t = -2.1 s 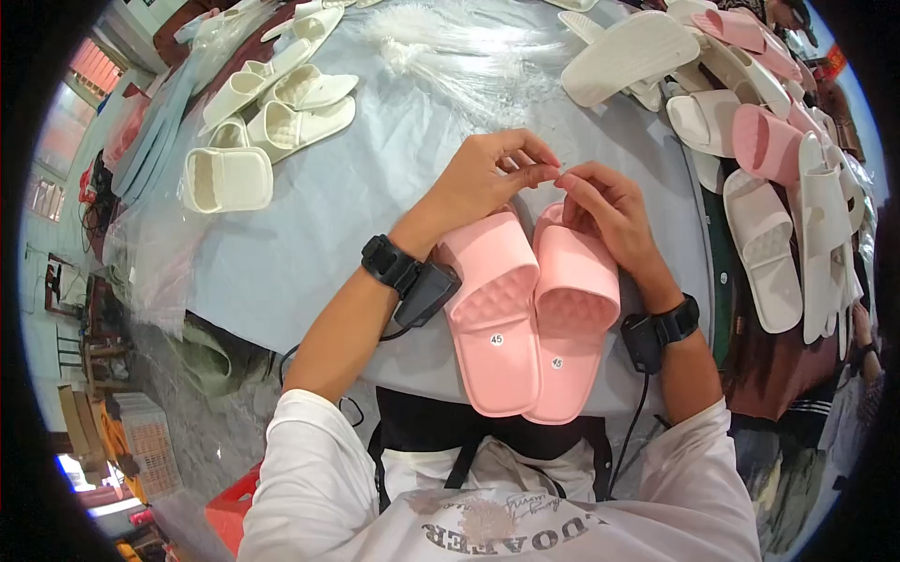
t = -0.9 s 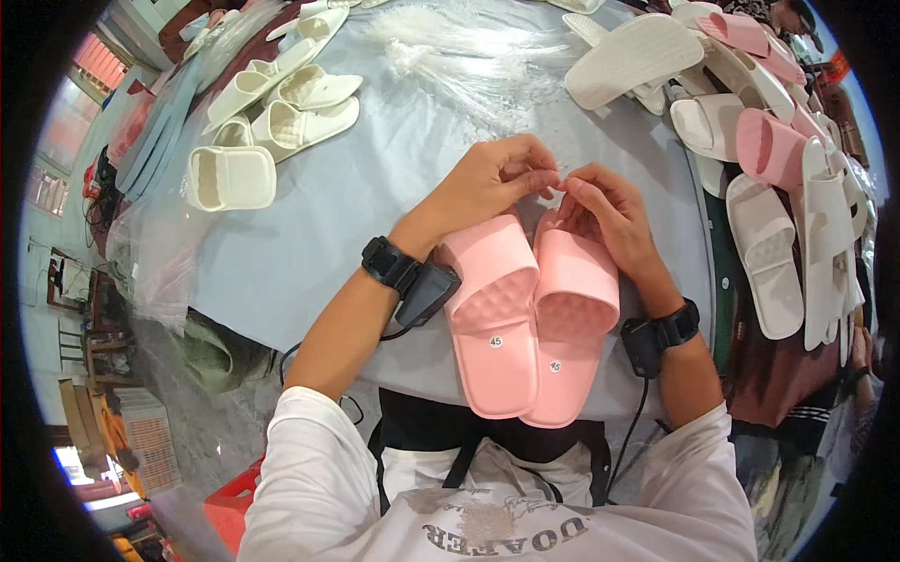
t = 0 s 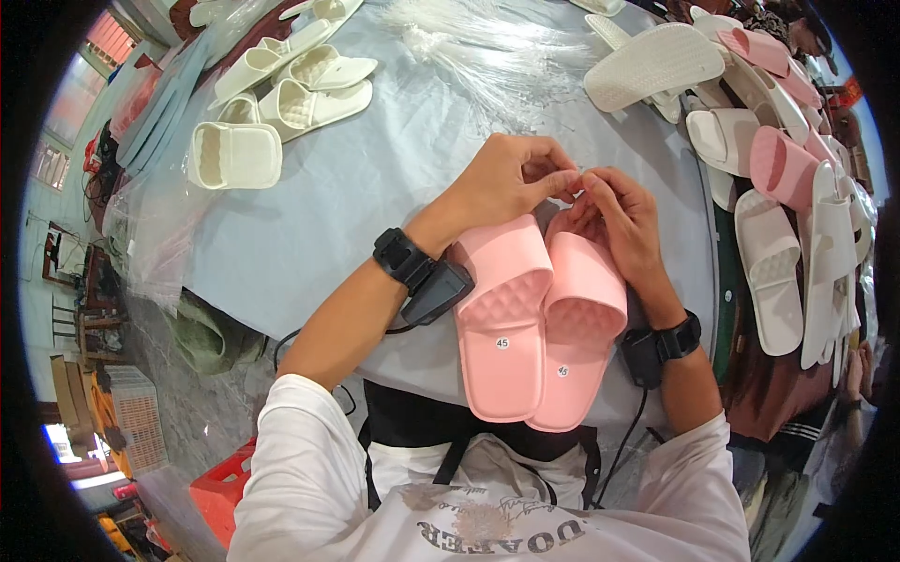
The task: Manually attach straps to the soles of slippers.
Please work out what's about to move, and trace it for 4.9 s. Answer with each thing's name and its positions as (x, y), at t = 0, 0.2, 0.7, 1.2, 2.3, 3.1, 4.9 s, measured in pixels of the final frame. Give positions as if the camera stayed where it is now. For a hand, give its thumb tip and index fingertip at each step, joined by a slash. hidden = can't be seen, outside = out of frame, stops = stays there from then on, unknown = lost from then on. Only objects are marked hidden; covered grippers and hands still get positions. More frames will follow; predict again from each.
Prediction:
thin clear plastic tie: (581, 177) (581, 179) (580, 172) (578, 190) (581, 181) (566, 192) (565, 194)
left hand: (575, 179)/(573, 176) (573, 182)/(573, 180) (575, 174)/(578, 168) (564, 192)/(573, 177) (577, 204)/(578, 181) (561, 158)/(548, 148) (541, 200)/(546, 188)
right hand: (590, 178)/(574, 189) (591, 179)/(575, 190) (592, 177)/(575, 188) (583, 197)/(577, 205) (592, 180)/(582, 184) (580, 200)/(586, 215) (589, 207)/(591, 210)

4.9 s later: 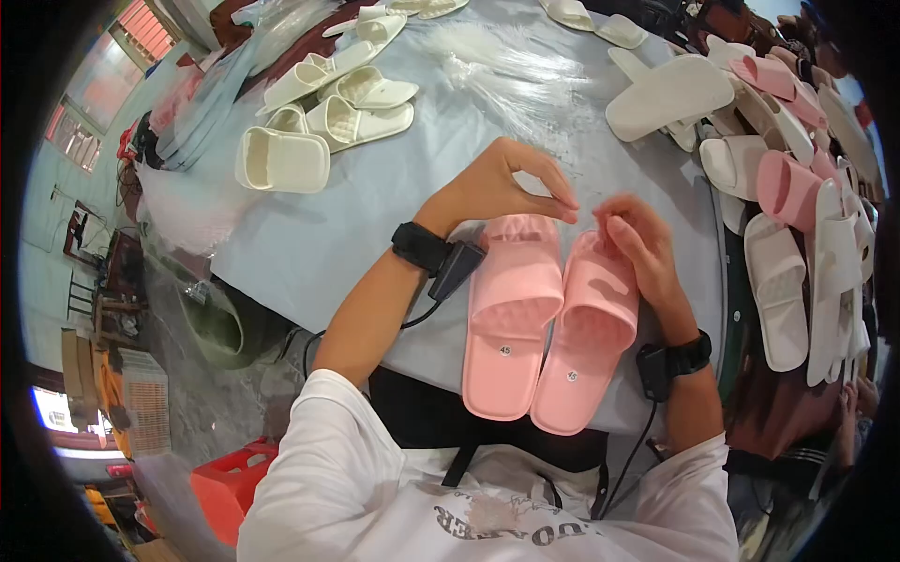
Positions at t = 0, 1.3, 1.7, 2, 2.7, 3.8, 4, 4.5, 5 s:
thin clear plastic tie: (586, 214) (602, 209) (597, 212) (598, 217) (599, 213) (597, 198) (599, 200) (601, 211) (595, 214)
left hand: (564, 219)/(570, 207) (580, 220)/(594, 195) (581, 213)/(587, 200) (586, 217)/(593, 202) (589, 221)/(600, 198) (581, 201)/(584, 186) (584, 205)/(590, 183) (585, 221)/(595, 207) (582, 213)/(585, 200)
right hand: (607, 227)/(610, 230) (620, 211)/(607, 220) (609, 223)/(600, 233) (607, 230)/(603, 242) (606, 220)/(598, 219) (609, 212)/(602, 209) (606, 215)/(600, 212) (603, 216)/(598, 217) (601, 222)/(601, 226)

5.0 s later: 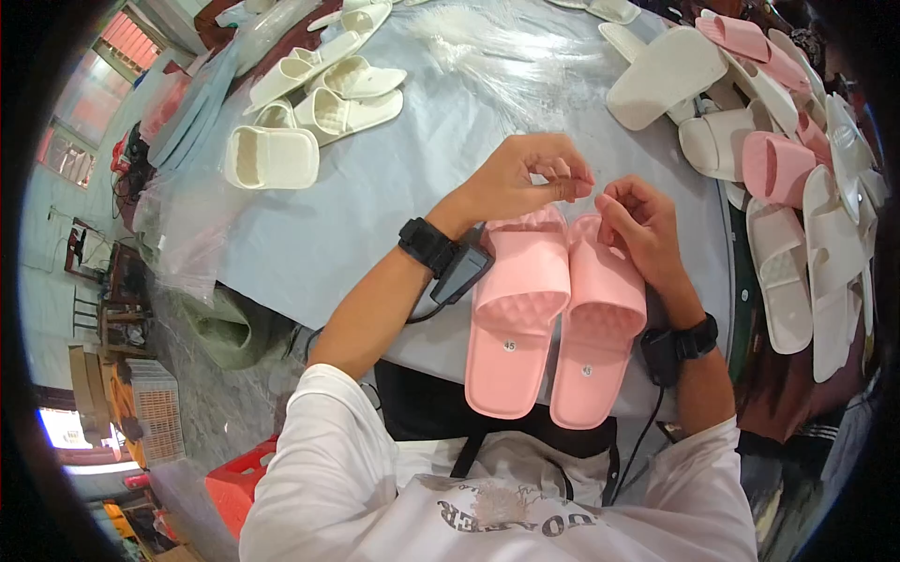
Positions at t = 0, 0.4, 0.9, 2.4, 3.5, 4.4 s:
pink slipper: (516, 311) (516, 311) (498, 303) (299, 150) stops
pink slipper: (599, 322) (599, 322) (583, 279) (302, 95) stops
white slipper: (719, 145) (719, 145) (719, 145) (719, 145) (719, 131) (641, 132)
left hand: (579, 193)/(582, 180) (519, 159)/(519, 139) (545, 263)/(584, 186) (439, 96)/(436, 38) (695, 146)/(705, 122) (548, 142)/(594, 126)
right hand: (600, 202)/(600, 206) (639, 164)/(627, 173) (621, 166)/(612, 176) (609, 173)/(605, 171) (689, 175)/(697, 177) (701, 170)/(682, 166)

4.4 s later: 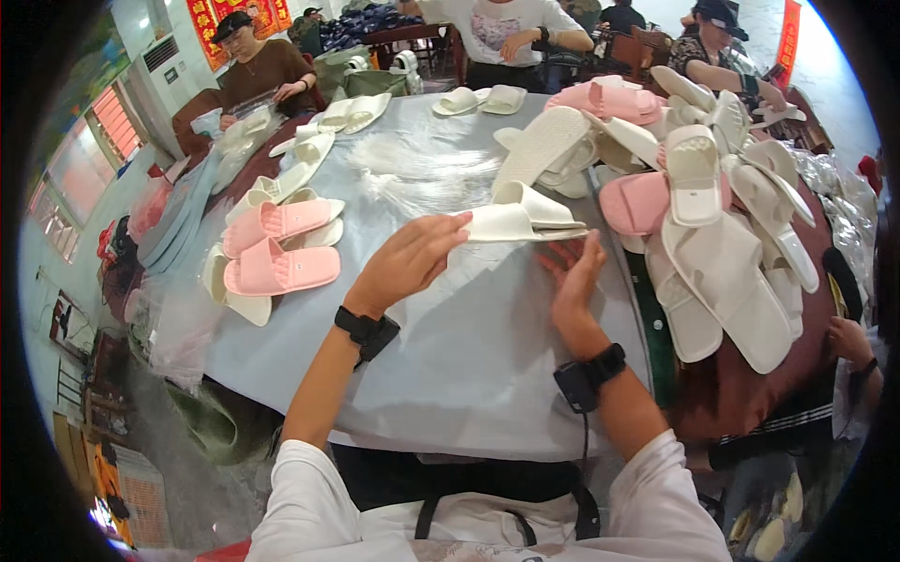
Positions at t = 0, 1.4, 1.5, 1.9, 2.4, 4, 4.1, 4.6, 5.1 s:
white slipper: (503, 223) (412, 248) (398, 249) (370, 272) (422, 356) (411, 335) stops
white slipper: (546, 211) (438, 279) (431, 275) (444, 213) (421, 269) (447, 323) (449, 322) (432, 319) (432, 319)
thin clear plastic tie: hidden hidden hidden hidden hidden (394, 214) (397, 214) (478, 292) (449, 265)
left hand: (443, 247)/(468, 229) (410, 247)/(389, 209) (364, 229)/(378, 209) (334, 202)/(376, 201) (453, 292)/(455, 236) (398, 231)/(395, 226) (399, 228)/(396, 223) (468, 304)/(469, 291) (444, 270)/(444, 263)
right hand: (595, 232)/(584, 233) (483, 324)/(511, 235) (480, 324)/(511, 235) (504, 298)/(552, 212) (514, 288)/(519, 231) (532, 290)/(503, 273) (531, 287)/(505, 270) (494, 294)/(493, 263) (606, 224)/(588, 227)

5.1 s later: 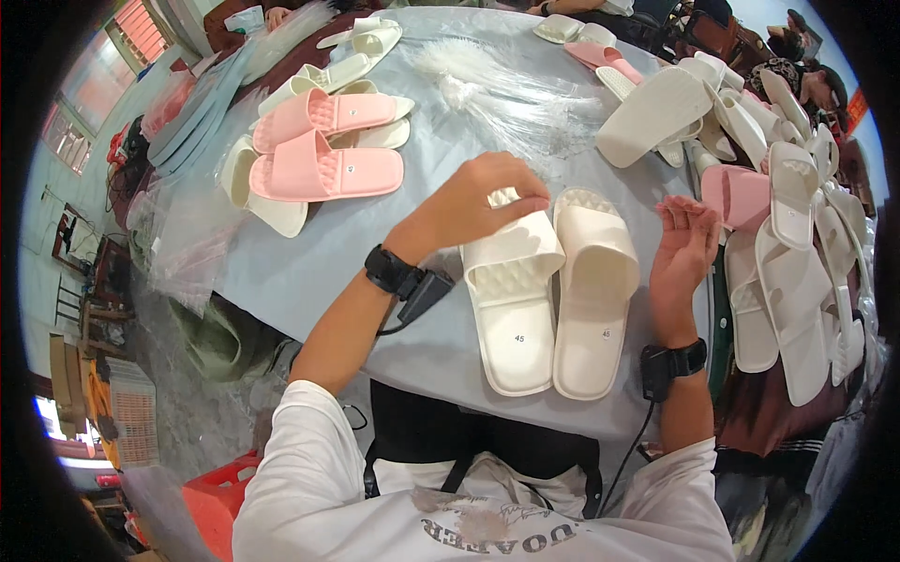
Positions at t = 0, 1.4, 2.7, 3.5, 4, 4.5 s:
white slipper: (512, 292) (512, 292) (510, 305) (493, 284) (504, 297) (518, 341)
thin clear plastic tie: (548, 205) (515, 179) (519, 217) (467, 167) (516, 185) (571, 233)
left hand: (542, 210)/(543, 201) (513, 180)/(513, 176) (503, 219)/(517, 213) (450, 110)/(461, 119) (522, 169)/(519, 175) (565, 235)/(565, 234)
right hand: (712, 211)/(694, 207) (576, 317)/(596, 321) (535, 281)/(545, 290) (648, 237)/(626, 245) (587, 266)/(597, 272) (592, 248)/(596, 243)

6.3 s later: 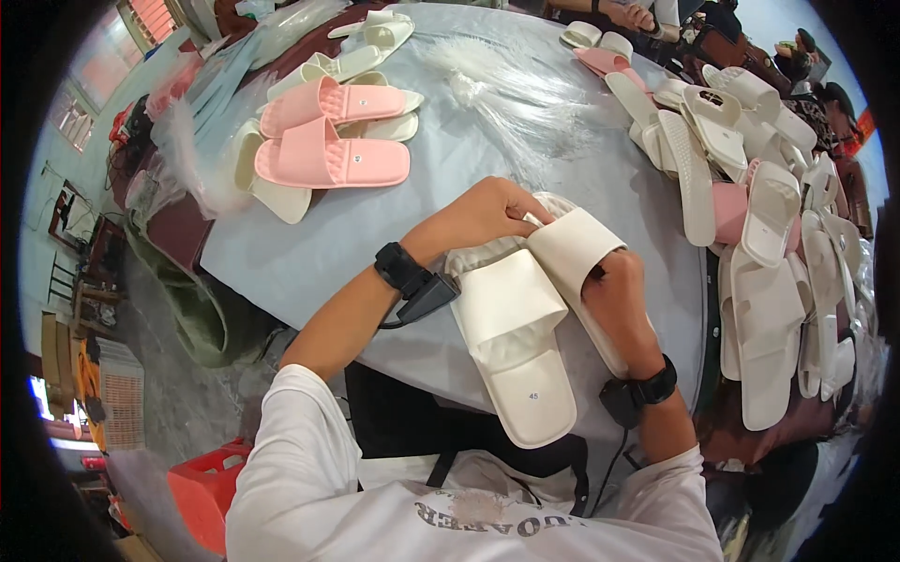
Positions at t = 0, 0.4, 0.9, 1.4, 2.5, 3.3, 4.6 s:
white slipper: (512, 334) (515, 335) (518, 338) (524, 308) (516, 350) stops
white slipper: (584, 267) (588, 264) (588, 263) (569, 242) (596, 330) stops
thin clear plastic tie: (543, 225) (550, 219) (554, 215) (543, 193) (588, 234) stops
left hand: (531, 232)/(549, 223) (543, 228)/(557, 220) (552, 220)/(554, 216) (526, 152)/(523, 151) (579, 237)/(583, 233) (575, 234)/(580, 225) (573, 236)/(578, 225)
right hand: (582, 268)/(578, 254) (582, 259)/(574, 243) (589, 261)/(582, 249) (597, 263)/(589, 251) (594, 242)/(585, 235) (598, 239)/(594, 231) (589, 244)/(586, 240)

